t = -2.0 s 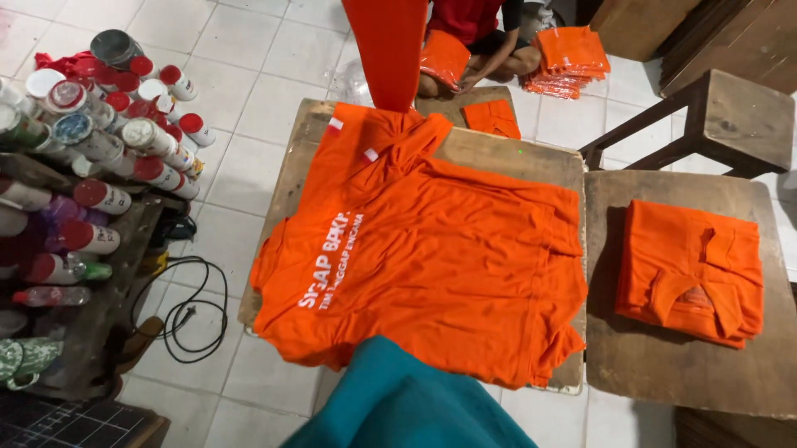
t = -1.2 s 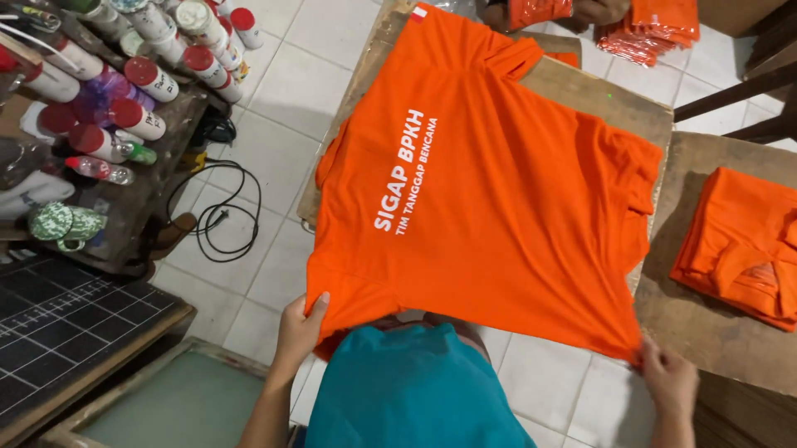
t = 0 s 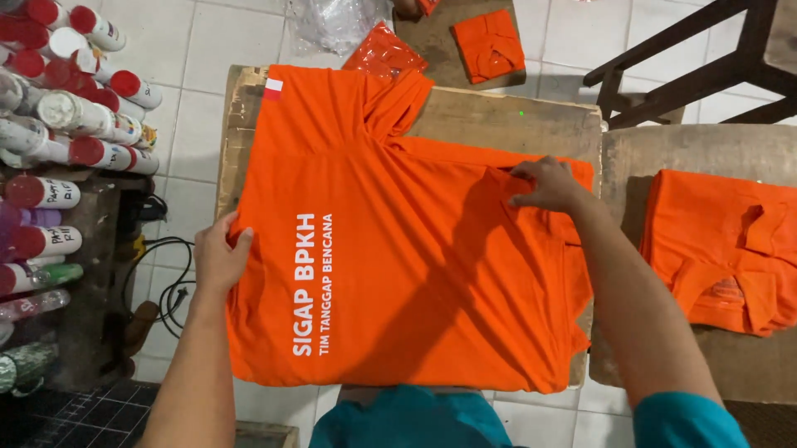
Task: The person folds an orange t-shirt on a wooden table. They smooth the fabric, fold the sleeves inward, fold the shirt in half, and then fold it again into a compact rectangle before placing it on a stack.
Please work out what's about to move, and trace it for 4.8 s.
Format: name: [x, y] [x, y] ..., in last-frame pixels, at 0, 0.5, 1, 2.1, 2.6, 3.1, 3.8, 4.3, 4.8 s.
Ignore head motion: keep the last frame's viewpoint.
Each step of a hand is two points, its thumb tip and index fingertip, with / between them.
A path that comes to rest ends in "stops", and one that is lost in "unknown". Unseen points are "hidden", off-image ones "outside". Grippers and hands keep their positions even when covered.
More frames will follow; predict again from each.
orange long-sleeved shirt with white lettering: [401, 264] [407, 251] [412, 248] [402, 271] [400, 272] [400, 265] [401, 264] [399, 249] [410, 243]
left hand: [248, 228]/[234, 213] [237, 206]/[232, 216] [243, 151]/[244, 158] [206, 284]/[202, 302] [222, 348]/[227, 359] [236, 372]/[236, 377] [399, 345]/[387, 328] [342, 353]/[338, 358] [253, 445]/[256, 445]
right hand: [511, 205]/[515, 176] [568, 163]/[587, 172] [574, 152]/[589, 163] [575, 297]/[584, 316] [566, 352]/[584, 370] [551, 393]/[563, 394] [557, 390]/[559, 383] [552, 387]/[552, 381] [549, 388]/[554, 385]

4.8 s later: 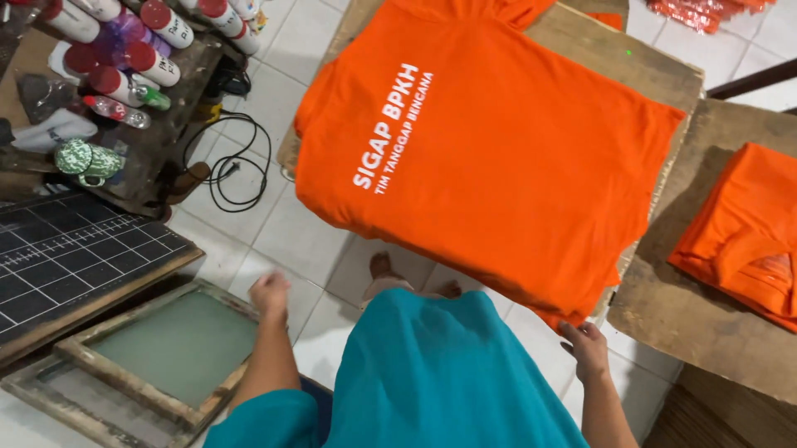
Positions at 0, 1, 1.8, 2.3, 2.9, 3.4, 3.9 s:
orange long-sleeved shirt with white lettering: [479, 152] [475, 161] [464, 159] [459, 145] [504, 113] stops
left hand: [278, 274]/[280, 277] [321, 234]/[319, 222] [282, 332]/[291, 323] [258, 212]/[270, 228] [363, 35]/[371, 26] [385, 13]/[387, 0] [391, 9]/outside
right hand: [564, 321]/[568, 322] [573, 340]/[592, 336] [556, 341]/[579, 324] [606, 317]/[611, 310] [632, 226]/[645, 244] [625, 230]/[626, 234] [622, 223]/[635, 222]

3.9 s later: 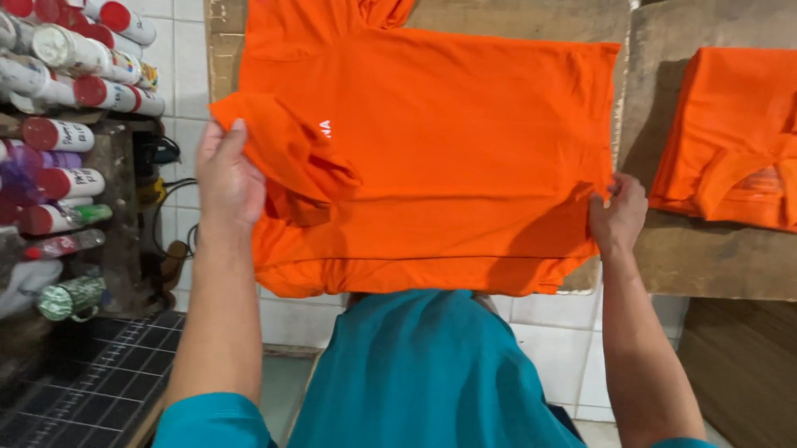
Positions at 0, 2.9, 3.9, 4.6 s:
orange long-sleeved shirt with white lettering: [423, 149] [355, 162] [400, 160] [386, 164]
left hand: [240, 118]/[231, 96] [367, 254]/[368, 235] [229, 251]/[229, 253] [325, 145]/[312, 115]
right hand: [587, 194]/[600, 187] outside [572, 233]/[573, 217] outside

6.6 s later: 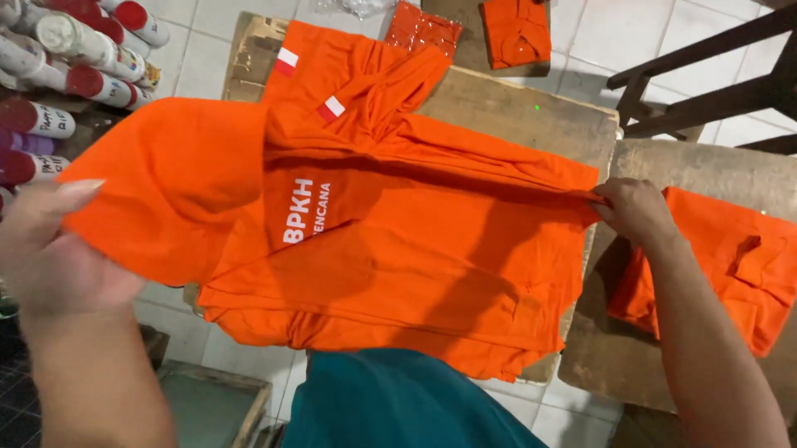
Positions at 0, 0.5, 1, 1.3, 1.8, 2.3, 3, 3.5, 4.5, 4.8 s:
orange long-sleeved shirt with white lettering: [398, 236] [411, 259] [418, 275] [413, 288] [358, 286] [339, 279] [335, 275] [330, 278] [331, 282] [341, 278]
left hand: [92, 188]/[142, 151] [138, 353]/[182, 294] [146, 408]/[181, 345] [238, 417]/[257, 365] [243, 397]/[265, 392] [223, 179]/[240, 169] [225, 175]/[239, 177] [225, 170]/[236, 167] [236, 247]/[215, 263] [236, 248]/[222, 263]
right hand: [594, 201]/[593, 195] [569, 291]/[559, 272] [572, 304]/[557, 281] [526, 321]/[516, 294] [303, 398]/[295, 378] [290, 423]/[313, 392] [274, 438]/[288, 418] [274, 431]/[287, 417] outside/[287, 436] outside/[308, 430]

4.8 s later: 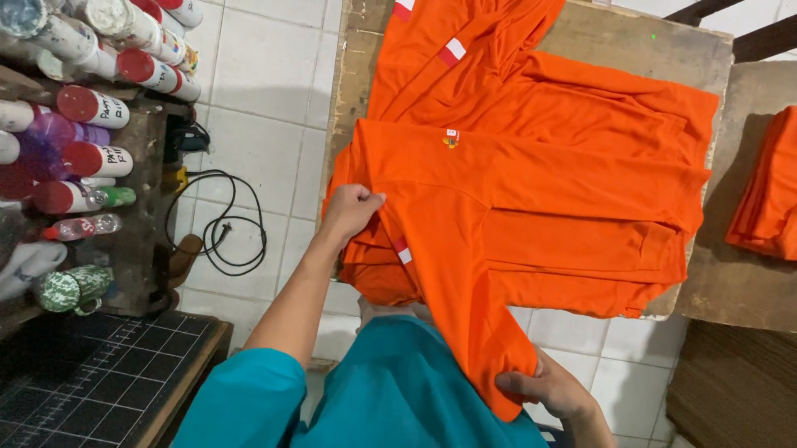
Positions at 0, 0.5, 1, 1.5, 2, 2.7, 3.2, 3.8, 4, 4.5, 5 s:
orange long-sleeved shirt with white lettering: [511, 208] [510, 208] [517, 233] [549, 290] [551, 299] [533, 262] [509, 227] [509, 204] [511, 198] [504, 196] [511, 197]
left hand: [383, 194]/[372, 210] [377, 192]/[371, 199] [419, 299]/[438, 300] [446, 386]/[452, 374] [481, 434]/[472, 403] [391, 263]/[378, 264] [381, 258]/[375, 266] [398, 240]/[384, 257] [394, 247]/[388, 237] [393, 246]/[387, 231] [478, 245]/[485, 217]
right hand: [497, 377]/[491, 360] [500, 350]/[501, 370] [515, 366]/[488, 348] [507, 402]/[490, 366] [505, 446]/[517, 378] outside/[513, 444] [551, 393]/[520, 393] [572, 86]/[590, 103] [531, 59]/[562, 69] [465, 111]/[458, 82] [564, 188]/[575, 153]

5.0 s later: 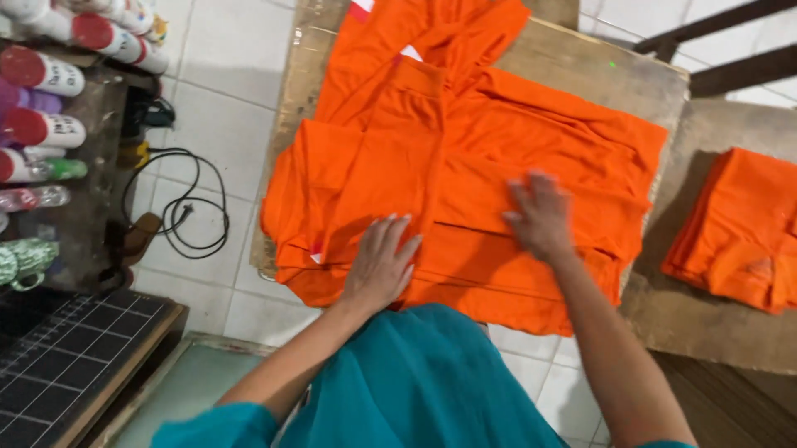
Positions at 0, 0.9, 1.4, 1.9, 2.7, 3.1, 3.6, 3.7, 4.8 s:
orange long-sleeved shirt with white lettering: [448, 218] [439, 224] [443, 224] [419, 232] [420, 224] [419, 220] [420, 219] [420, 220] [367, 212]
left hand: [409, 264]/[416, 238] [561, 298]/[588, 281] [589, 301]/[606, 276] [524, 277]/[511, 270] [510, 284]/[503, 278] [494, 283]/[500, 284] [554, 312]/[551, 280] [551, 315]/[542, 265] [373, 262]/[357, 246]
right hand: [504, 212]/[516, 179] [605, 208]/[610, 192] [638, 217]/[627, 197] [524, 211]/[531, 198] [531, 189]/[529, 181] [528, 190]/[519, 191] [551, 192]/[556, 183] [557, 194]/[558, 180] [374, 156]/[393, 154]

